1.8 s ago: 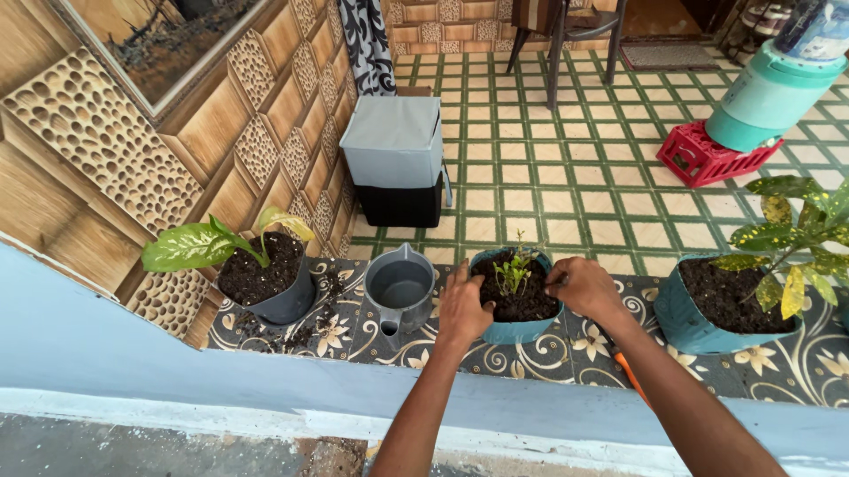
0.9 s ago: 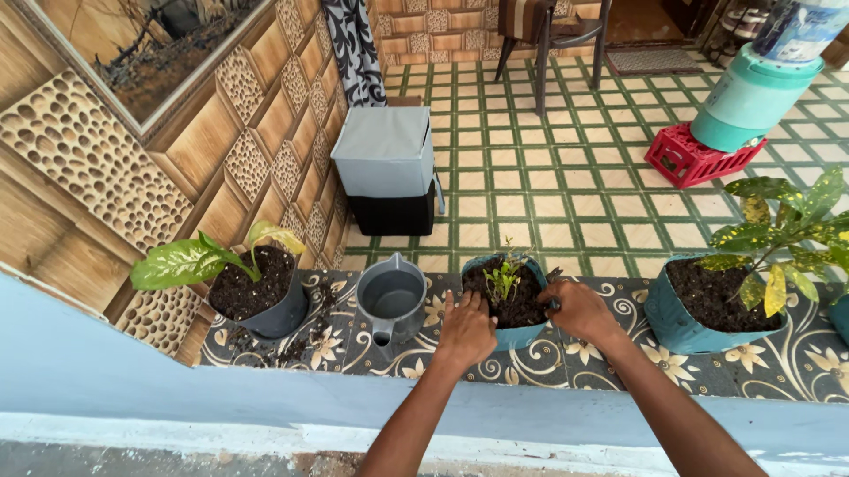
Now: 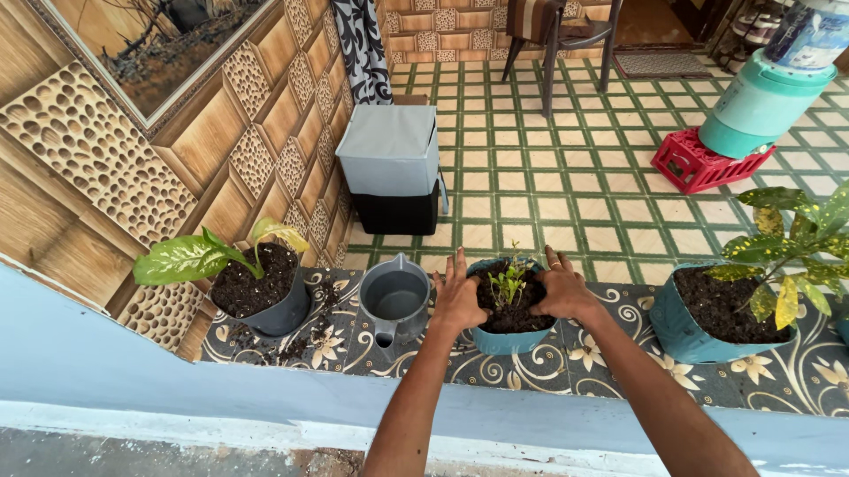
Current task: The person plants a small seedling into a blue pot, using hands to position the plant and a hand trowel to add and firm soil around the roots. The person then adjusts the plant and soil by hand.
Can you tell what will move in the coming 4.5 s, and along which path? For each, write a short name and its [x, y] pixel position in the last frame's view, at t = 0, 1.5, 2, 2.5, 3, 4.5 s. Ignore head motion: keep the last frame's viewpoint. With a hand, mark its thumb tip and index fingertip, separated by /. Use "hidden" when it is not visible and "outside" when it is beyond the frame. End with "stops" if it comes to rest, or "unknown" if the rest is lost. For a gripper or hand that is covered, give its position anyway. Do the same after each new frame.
left hand: [484, 317]/[476, 291] [485, 287]/[492, 276] [483, 285]/[484, 280] [475, 289]/[484, 266] [481, 286]/[488, 262] [476, 276]/[490, 259]
right hand: [533, 315]/[536, 276] [531, 285]/[524, 273] [535, 276]/[538, 276] [537, 280]/[531, 276] [527, 286]/[523, 266] [537, 281]/[528, 271]

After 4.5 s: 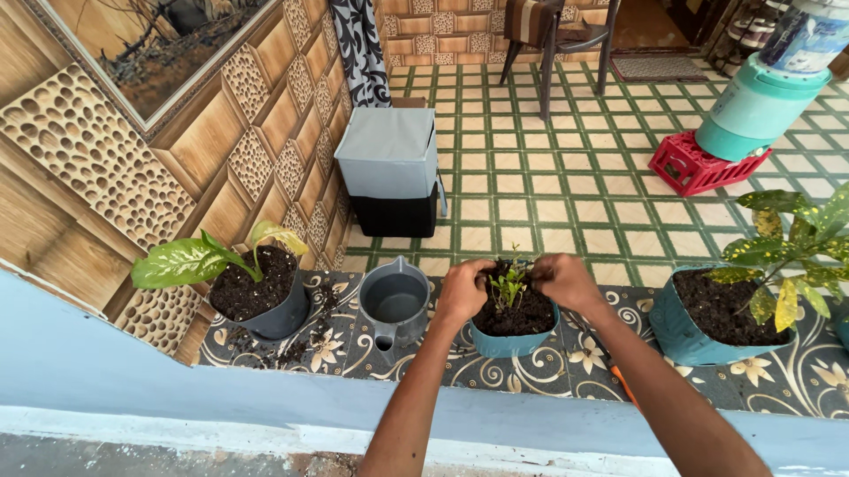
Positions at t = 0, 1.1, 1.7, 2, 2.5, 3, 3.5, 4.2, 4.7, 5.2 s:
left hand: [478, 280]/[492, 263] [487, 283]/[480, 288] [486, 286]/[478, 302] [487, 283]/[482, 285] [483, 297]/[479, 298] [475, 313]/[481, 303] [474, 318]/[481, 303] [474, 315]/[480, 302] [475, 315]/[480, 302] [480, 306]/[482, 299]
right hand: [539, 285]/[530, 275] [536, 291]/[539, 284] [540, 301]/[529, 291] [549, 298]/[531, 294] [536, 288]/[551, 298] [549, 310]/[557, 317] [532, 318]/[544, 320] [539, 352]/[558, 323] [538, 346]/[548, 328] [530, 328]/[542, 336]

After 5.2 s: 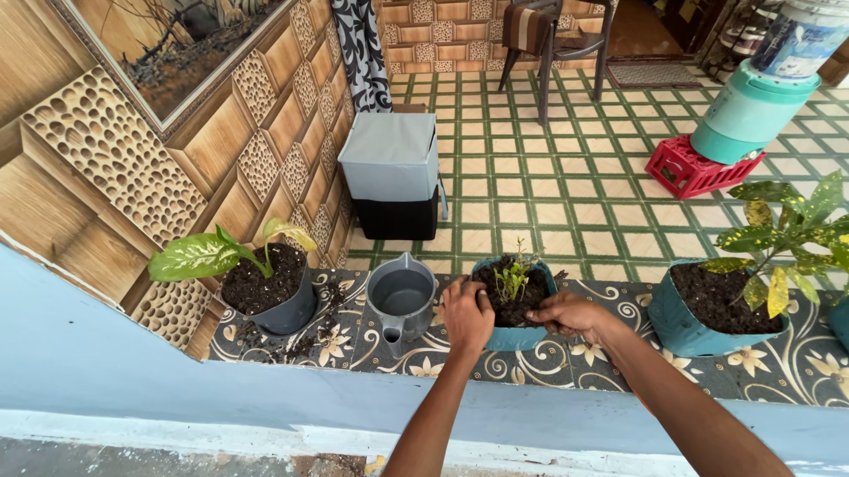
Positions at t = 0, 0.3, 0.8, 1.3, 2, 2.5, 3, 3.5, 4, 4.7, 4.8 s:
left hand: [481, 296]/[482, 289] [485, 302]/[483, 291] [482, 320]/[467, 302] [483, 321]/[471, 304] [474, 334]/[480, 314] [515, 335]/[476, 325] [512, 342]/[481, 335] stops
right hand: [529, 317]/[541, 325] [536, 292]/[539, 302] [567, 331]/[547, 321] [545, 345]/[531, 333] [554, 318]/[539, 312] [529, 342]/[542, 317] [521, 344]/[547, 334] [514, 338]/[539, 323] stops

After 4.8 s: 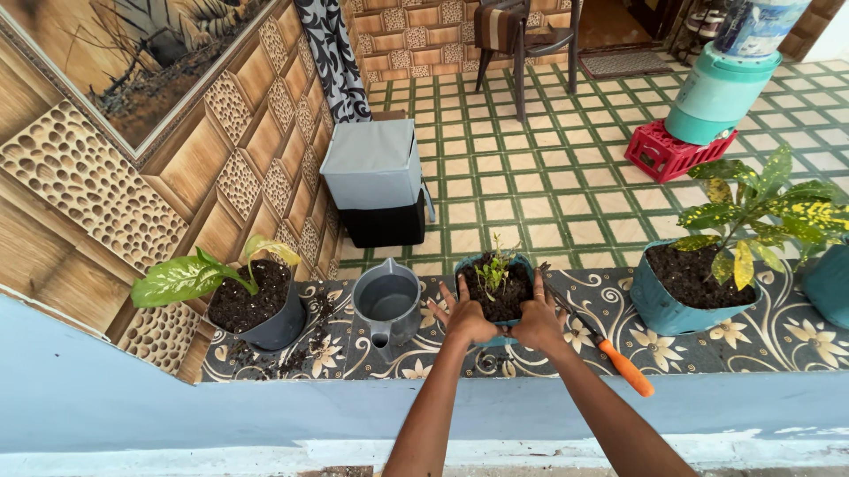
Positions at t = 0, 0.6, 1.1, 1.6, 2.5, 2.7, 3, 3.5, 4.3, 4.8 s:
left hand: [506, 336]/[475, 330] [511, 321]/[476, 298] [502, 312]/[471, 304] [486, 302]/[473, 293] [497, 344]/[493, 334] [508, 336]/[493, 327] [514, 331]/[495, 325] [489, 304]/[479, 300] [471, 316]/[468, 316] [462, 300]/[471, 282]
right hand: [505, 336]/[521, 317] [513, 326]/[521, 317] [513, 307]/[525, 309] [523, 290]/[527, 291] [525, 332]/[522, 322] [523, 327]/[521, 317] [523, 328]/[522, 317] [518, 299]/[525, 301] [528, 317]/[521, 317] [526, 291]/[523, 283]

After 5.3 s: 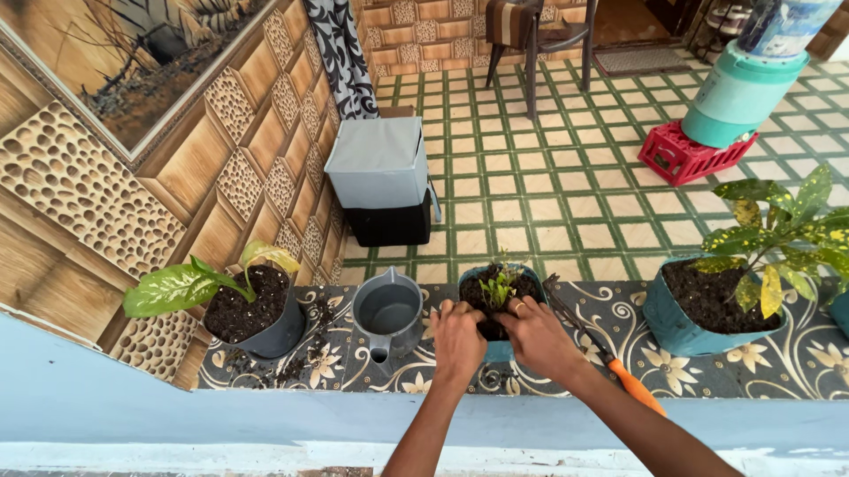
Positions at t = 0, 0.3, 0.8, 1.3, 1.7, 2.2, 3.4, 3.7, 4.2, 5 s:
left hand: [469, 329]/[481, 317] [464, 329]/[477, 322] [496, 322]/[493, 316] [487, 322]/[482, 321] [467, 324]/[467, 307] [468, 303]/[467, 286] [466, 298]/[478, 280] [463, 297]/[470, 279] [456, 301]/[463, 298] [469, 261]/[460, 271]
right hand: [516, 333]/[500, 317] [541, 332]/[522, 324] [529, 321]/[528, 309] [534, 311]/[537, 307] [532, 319]/[533, 287] [521, 300]/[526, 266] [533, 297]/[533, 291] [543, 293]/[532, 274] [542, 285]/[532, 268] [534, 294]/[528, 283]

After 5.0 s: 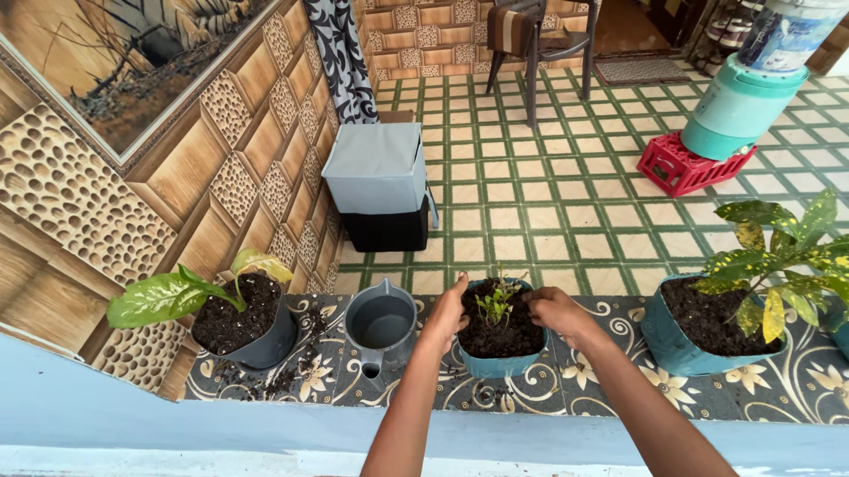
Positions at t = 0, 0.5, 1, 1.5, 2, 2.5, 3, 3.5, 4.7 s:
left hand: [464, 274]/[455, 284] [482, 259]/[475, 266] [485, 260]/[480, 268] [491, 264]/[484, 273] [491, 263]/[484, 271] [489, 264]/[482, 275] [485, 265]/[480, 281] [476, 261]/[476, 301] [476, 297]/[477, 287]

